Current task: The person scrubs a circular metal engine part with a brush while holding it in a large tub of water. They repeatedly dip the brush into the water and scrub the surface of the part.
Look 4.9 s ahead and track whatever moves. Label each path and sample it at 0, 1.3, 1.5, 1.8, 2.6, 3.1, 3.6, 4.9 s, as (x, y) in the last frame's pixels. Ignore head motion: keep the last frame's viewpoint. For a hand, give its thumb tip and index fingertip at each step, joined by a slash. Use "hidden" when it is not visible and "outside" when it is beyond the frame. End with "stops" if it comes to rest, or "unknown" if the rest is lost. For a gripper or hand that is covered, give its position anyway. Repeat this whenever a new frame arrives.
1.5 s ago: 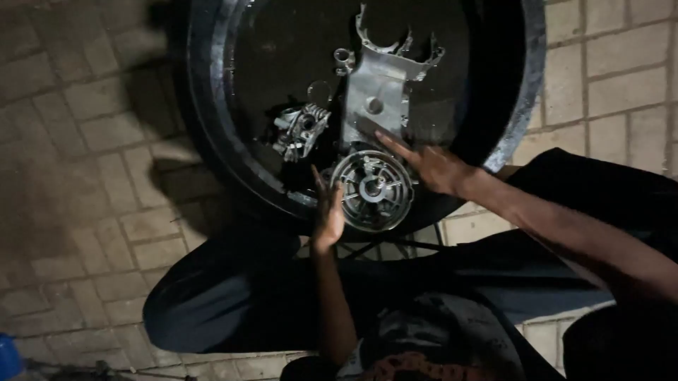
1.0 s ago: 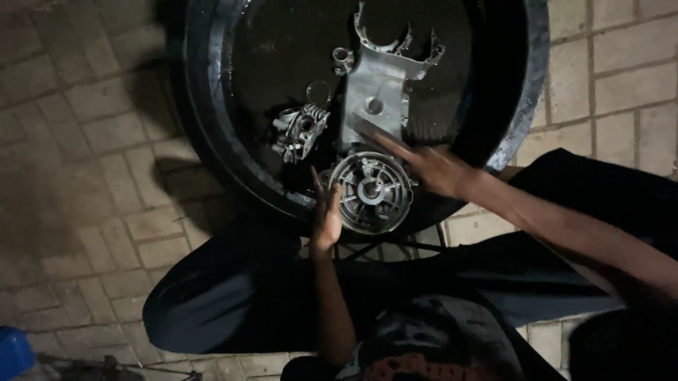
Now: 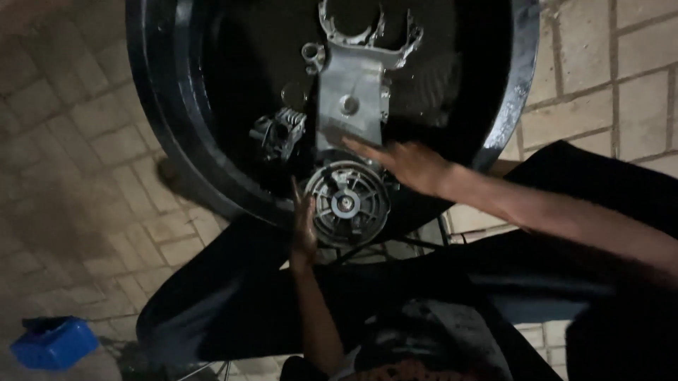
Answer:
wooden-handled scrub brush: (347, 142) (345, 139) (359, 145) (345, 138) (376, 154) (365, 153) (368, 144) (369, 153)
left hand: (310, 195)/(292, 175) (314, 191)/(294, 172) stops
right hand: (405, 170)/(370, 145) (385, 176)/(353, 147) (403, 181)/(375, 150) (384, 163)/(361, 143) (416, 204)/(390, 164) (365, 168)/(339, 142) (404, 185)/(380, 146) (396, 191)/(375, 159)

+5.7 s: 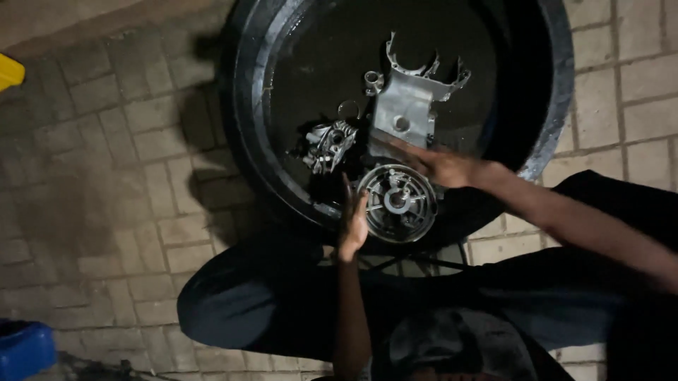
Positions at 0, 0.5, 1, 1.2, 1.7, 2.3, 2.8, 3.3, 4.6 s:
wooden-handled scrub brush: (392, 144) (384, 139) (391, 143) (424, 159) (426, 160) (437, 175) (437, 168) (429, 165) (416, 154)
right hand: (413, 169)/(388, 136) (410, 168)/(391, 137) (412, 171)/(394, 138) (446, 189)/(418, 153) (451, 189)/(431, 161) (437, 184)/(412, 150) (466, 203)/(441, 165) (442, 179)/(407, 145) (446, 186)/(418, 158)

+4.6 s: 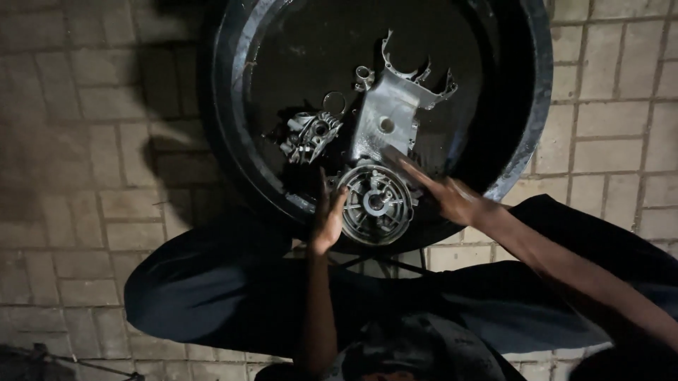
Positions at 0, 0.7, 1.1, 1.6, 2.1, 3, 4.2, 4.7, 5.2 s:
wooden-handled scrub brush: (400, 162) (392, 156) (413, 177) (414, 176) (418, 181) (445, 148) (442, 167) (431, 172) (432, 158)
right hand: (426, 197)/(402, 166) (423, 180)/(392, 158) (423, 195)/(397, 156) (443, 204)/(418, 176) (416, 190)/(400, 161) (460, 163)/(464, 149) (472, 188)/(472, 180) (470, 189)/(461, 180) (456, 169)/(456, 169)

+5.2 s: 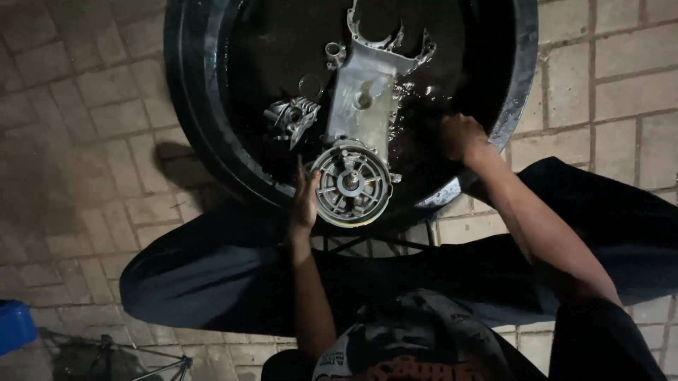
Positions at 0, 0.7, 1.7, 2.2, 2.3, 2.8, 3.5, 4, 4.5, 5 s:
wooden-handled scrub brush: (424, 129) (430, 128) (431, 123) (430, 128) (428, 119) (435, 85) (362, 112) (363, 116) (344, 118) (356, 120)
right hand: (451, 138)/(451, 137) (464, 162)/(476, 158) (455, 152)/(467, 141) (455, 144)/(459, 140) (458, 142)/(464, 135) (464, 115)/(472, 88) (382, 136)/(367, 112) (379, 142)/(359, 120) (368, 141)/(354, 120) (374, 142)/(358, 125)

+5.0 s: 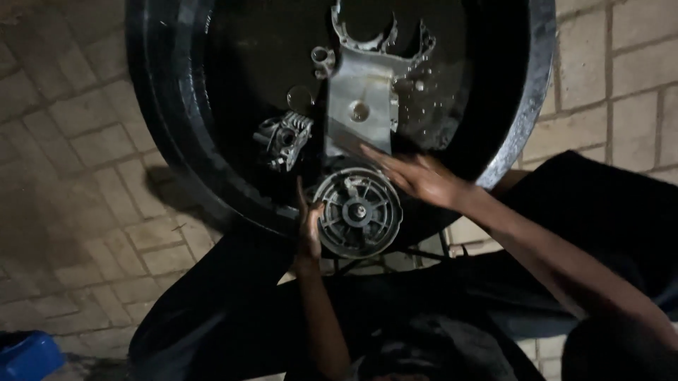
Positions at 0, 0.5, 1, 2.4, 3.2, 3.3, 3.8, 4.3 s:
wooden-handled scrub brush: (356, 145) (375, 153) (367, 146) (368, 155) (383, 159) (364, 149) (368, 141) (385, 153)
right hand: (378, 168)/(358, 149) (382, 169)/(360, 148) (402, 179)/(378, 153) (402, 183)/(372, 155) (413, 181)/(383, 157) (394, 174)/(363, 150) (409, 176)/(372, 152) (419, 181)/(387, 155)

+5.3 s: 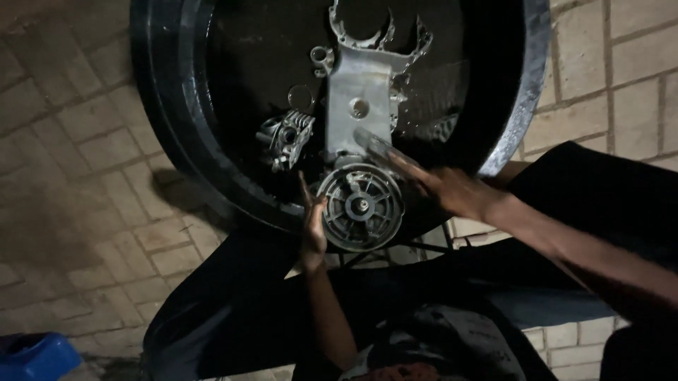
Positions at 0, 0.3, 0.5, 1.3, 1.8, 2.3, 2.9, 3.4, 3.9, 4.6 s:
wooden-handled scrub brush: (383, 151) (388, 155) (377, 152) (393, 154) (377, 154) (368, 153) (377, 148) (376, 141) (391, 124) (361, 146)
right hand: (422, 195)/(400, 167) (426, 187)/(400, 167) (411, 183)/(385, 157) (425, 185)/(382, 158) (432, 185)/(390, 158) (422, 187)/(378, 160) (433, 192)/(385, 163) (423, 183)/(385, 135) (416, 150)/(406, 130) (391, 175)/(390, 152)

